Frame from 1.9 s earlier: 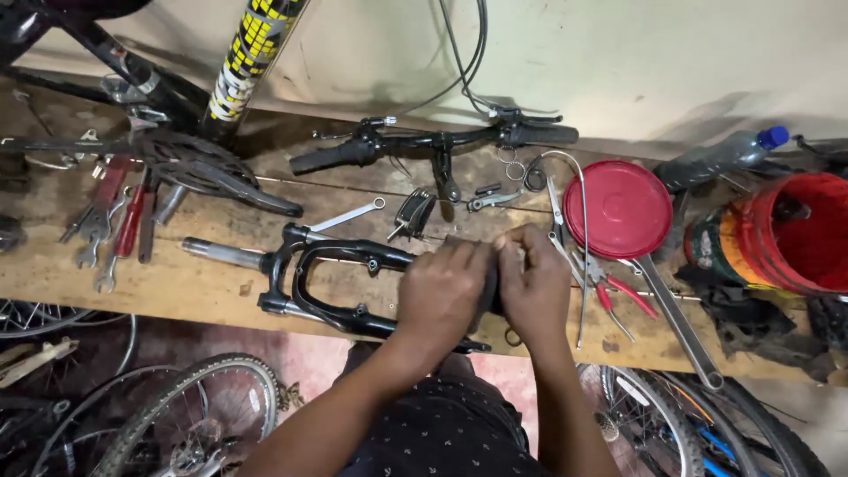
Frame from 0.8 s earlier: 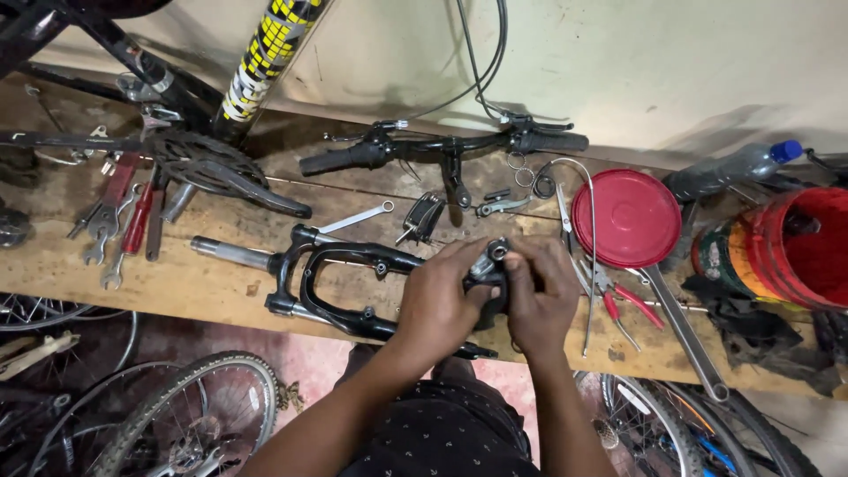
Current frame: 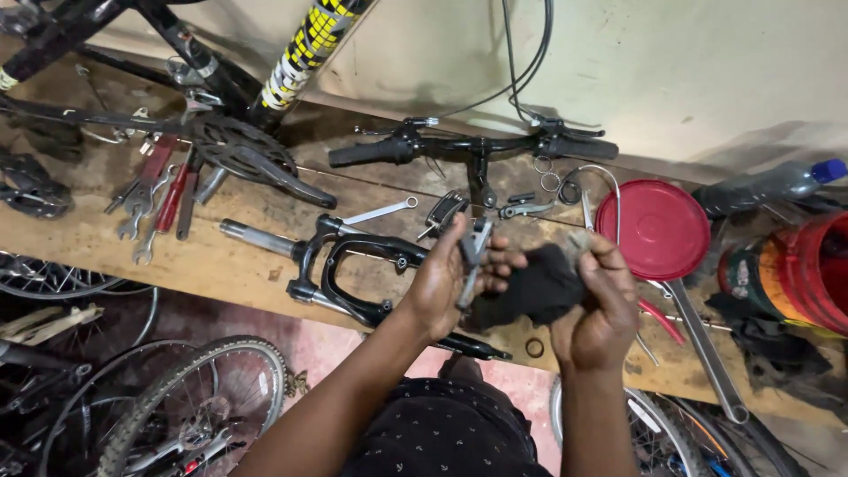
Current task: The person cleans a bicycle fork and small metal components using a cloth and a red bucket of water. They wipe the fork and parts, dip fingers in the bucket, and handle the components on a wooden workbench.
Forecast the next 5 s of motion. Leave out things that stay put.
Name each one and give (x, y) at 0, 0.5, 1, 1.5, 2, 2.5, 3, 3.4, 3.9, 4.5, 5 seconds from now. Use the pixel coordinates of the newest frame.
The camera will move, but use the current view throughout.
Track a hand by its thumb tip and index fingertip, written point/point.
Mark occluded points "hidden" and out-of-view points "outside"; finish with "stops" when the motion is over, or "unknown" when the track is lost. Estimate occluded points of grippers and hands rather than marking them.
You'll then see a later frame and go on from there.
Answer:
dark grey cleaning cloth: (537, 286) (496, 267) (518, 280) (468, 324) (506, 259) (477, 325) (479, 324) (518, 306) (469, 303) (509, 294) (514, 288)
silver V-brake arm: (473, 262) (484, 258) (482, 254) (455, 227) (460, 210) (474, 229) (480, 209) (434, 213) (470, 194) hidden hidden
left hand: (461, 214)/(508, 243) (474, 217)/(520, 222) (458, 202)/(517, 200) (437, 188)/(465, 204) (450, 181)/(469, 190) (460, 207)/(478, 217) (494, 213)/(489, 217) (422, 168)/(441, 190) (466, 185)/(473, 212) (493, 238)/(506, 251) (502, 271)/(501, 282)
right hand: (590, 260)/(586, 238) (503, 231)/(504, 226) (533, 247)/(538, 233) (474, 292)/(482, 307) (491, 260)/(514, 222) (490, 257)/(479, 282) (497, 257)/(480, 284) (573, 271)/(542, 266) (475, 232)/(476, 237) (508, 196)/(521, 211) (517, 227)/(508, 248)

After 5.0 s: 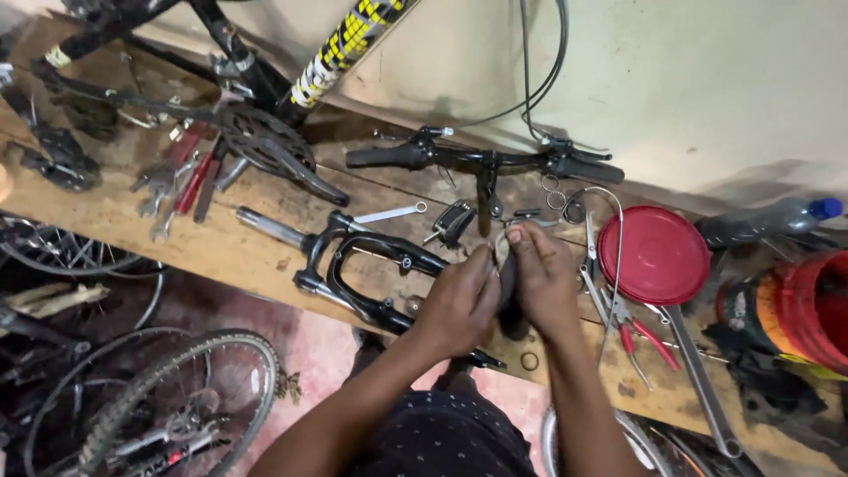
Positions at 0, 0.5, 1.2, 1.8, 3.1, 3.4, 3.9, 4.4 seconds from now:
dark grey cleaning cloth: (509, 289) (555, 287) (518, 305) (528, 270) (507, 239) (508, 250) (524, 304) (535, 292)
left hand: (497, 268)/(496, 280) (482, 244)/(496, 268) (500, 283)/(489, 288) (510, 289)/(501, 272) (500, 248)/(495, 246) (488, 237)/(498, 246) (486, 230)/(511, 248) (481, 226)/(511, 258)
right hand: (515, 231)/(505, 250) (621, 251)/(610, 240) (501, 247)/(493, 249) (514, 236)/(519, 227) (519, 236)/(501, 239) (515, 242)/(502, 230) (548, 233)/(529, 220) (570, 236)/(592, 238)

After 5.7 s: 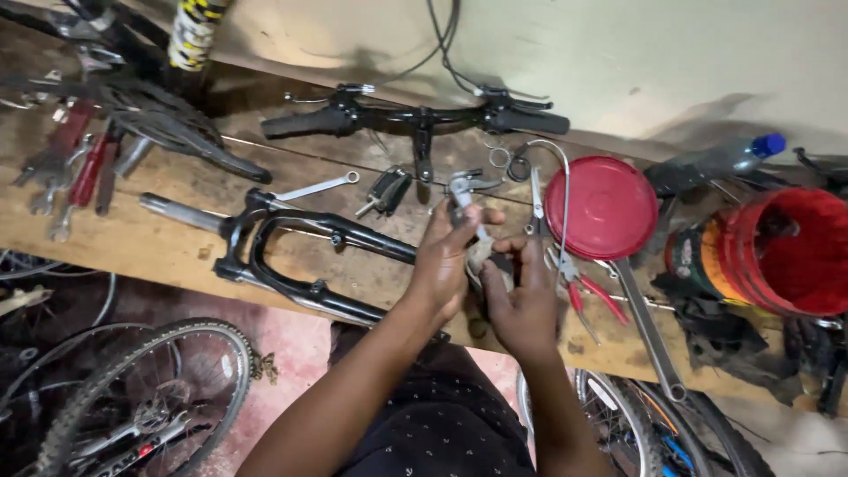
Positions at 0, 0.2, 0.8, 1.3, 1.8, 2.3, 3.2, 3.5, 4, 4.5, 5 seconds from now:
dark grey cleaning cloth: (488, 278) (517, 311) (534, 330) (526, 296) (524, 285) (518, 282) (405, 277) (369, 266) (421, 292) (373, 273) (337, 295)
silver V-brake arm: (469, 215) (466, 230) (498, 241) (508, 232) stops
left hand: (475, 209)/(469, 207) (479, 230)/(460, 223) (502, 243)/(487, 221) (525, 263)/(543, 276) (548, 259)/(566, 268) (551, 312)/(563, 294) (276, 220)/(277, 205) (276, 218)/(279, 201) (274, 219)/(278, 206) (280, 217)/(287, 203) (270, 217)/(275, 203)
right hand: (488, 266)/(500, 252) (528, 285)/(537, 279) (523, 276)/(542, 253) (547, 274)/(550, 262) (542, 381)/(540, 265) (553, 265)/(544, 262) (402, 270)/(393, 245) (349, 247)/(346, 228) (413, 292)/(415, 272) (317, 305)/(314, 280) (326, 258)/(333, 266)

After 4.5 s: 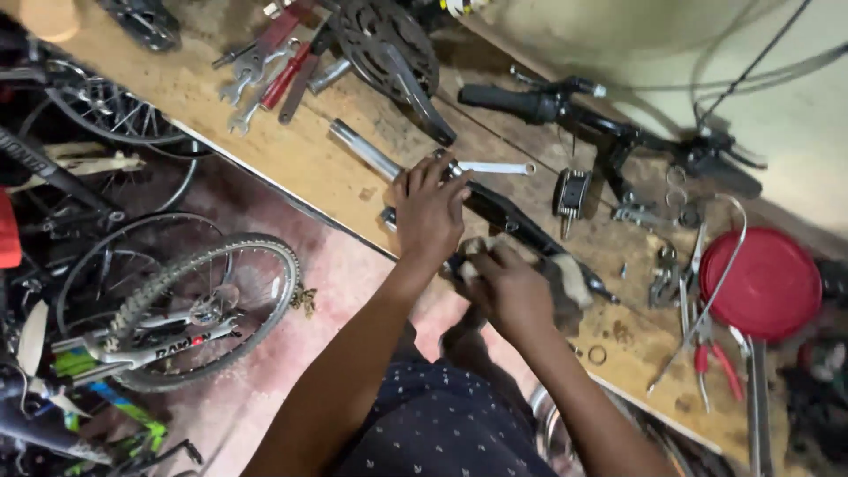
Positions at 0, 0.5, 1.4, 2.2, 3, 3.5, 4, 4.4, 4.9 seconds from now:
dark grey cleaning cloth: (537, 276) (490, 283) (501, 293) (503, 236) (600, 328) (557, 311) (581, 299) (627, 372) (718, 391)
left hand: (468, 190)/(472, 177) (463, 189)/(466, 174) (469, 187)/(470, 173) (472, 188)/(483, 179) (465, 201)/(472, 186) (476, 203)/(483, 181) (580, 245)/(571, 235) (628, 312)/(660, 332) (573, 366)/(586, 349)
right hand: (468, 285)/(471, 260) (495, 245)/(491, 253) (511, 250)/(520, 222) (486, 212)/(484, 185) (631, 300)/(629, 312) (584, 290)/(589, 282) (654, 397)/(616, 276) (599, 400)/(646, 357) (737, 409)/(731, 383)

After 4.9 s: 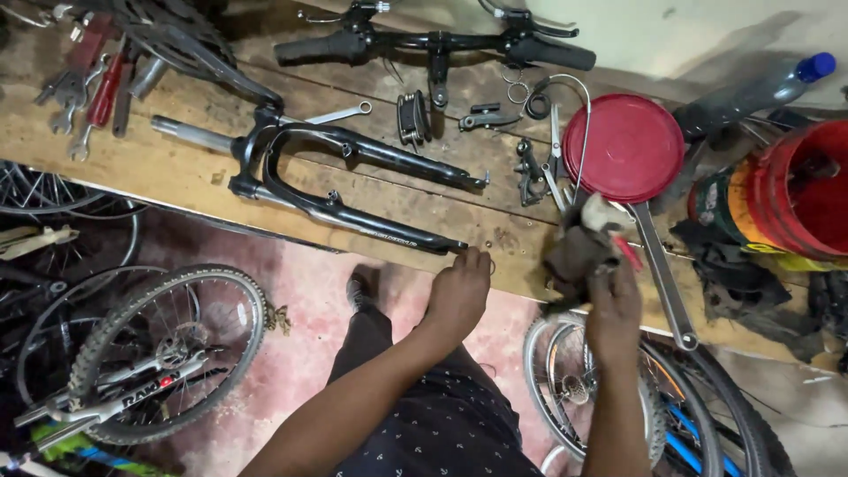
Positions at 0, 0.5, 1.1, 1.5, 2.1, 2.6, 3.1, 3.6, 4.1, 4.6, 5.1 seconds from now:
dark grey cleaning cloth: (583, 254) (565, 260) (546, 259) (503, 301) (504, 296) (486, 285) (470, 273) (456, 278) (450, 262) (439, 275) (431, 279)
small dark metal ring: (488, 266) (475, 269) (491, 234) (515, 231) (511, 241) (485, 230) (474, 223) (466, 225) (449, 220) hidden hidden
left hand: (473, 283)/(479, 262) (497, 272)/(487, 269) (494, 238)/(484, 235) (509, 234)/(500, 232) (513, 253)/(500, 248) (482, 229)/(480, 234) (469, 231)/(469, 220) (452, 224)/(463, 217) (439, 222)/(445, 206) (440, 216)/(444, 235) (427, 217)/(435, 225)
right hand: (600, 265)/(595, 243) (587, 293)/(606, 237) (578, 251)/(584, 242) (516, 249)/(523, 231) (511, 249)/(509, 244) (492, 233)/(490, 230) (486, 225)/(479, 226) (472, 229)/(471, 229) (460, 222)/(458, 225) (449, 223)/(451, 224) (437, 222)/(441, 223)

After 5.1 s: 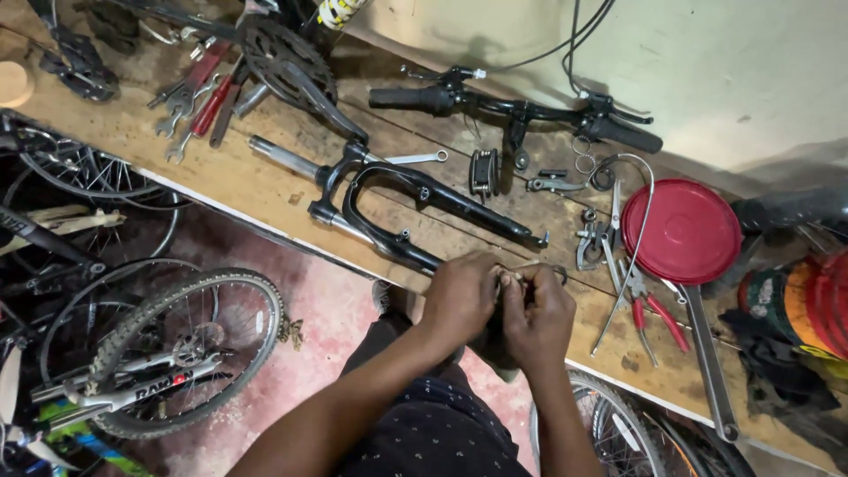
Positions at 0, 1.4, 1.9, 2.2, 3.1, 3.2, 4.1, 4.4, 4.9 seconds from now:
dark grey cleaning cloth: (497, 331) (486, 295) (507, 294) (503, 293) (488, 292) (494, 299) (544, 280) (652, 317) (668, 285)
small dark metal ring: hidden hidden (515, 261) (513, 256) (495, 279) (494, 275) (487, 253) (493, 241) (551, 235)
left hand: (497, 270)/(501, 278) (458, 304)/(457, 302) (511, 257)/(520, 263) (505, 254)/(508, 267) (491, 274)/(488, 282) (497, 252)/(495, 262) (480, 243)/(480, 259) (490, 234)/(491, 249) (556, 237)/(553, 237)
right hand: (510, 277)/(513, 280) (480, 290)/(485, 286) (527, 261)/(525, 261) (518, 258)/(520, 256) (496, 275)/(498, 275) (509, 265)/(508, 263) (612, 260)/(609, 251) (756, 277)/(741, 288) (671, 255)/(678, 256)

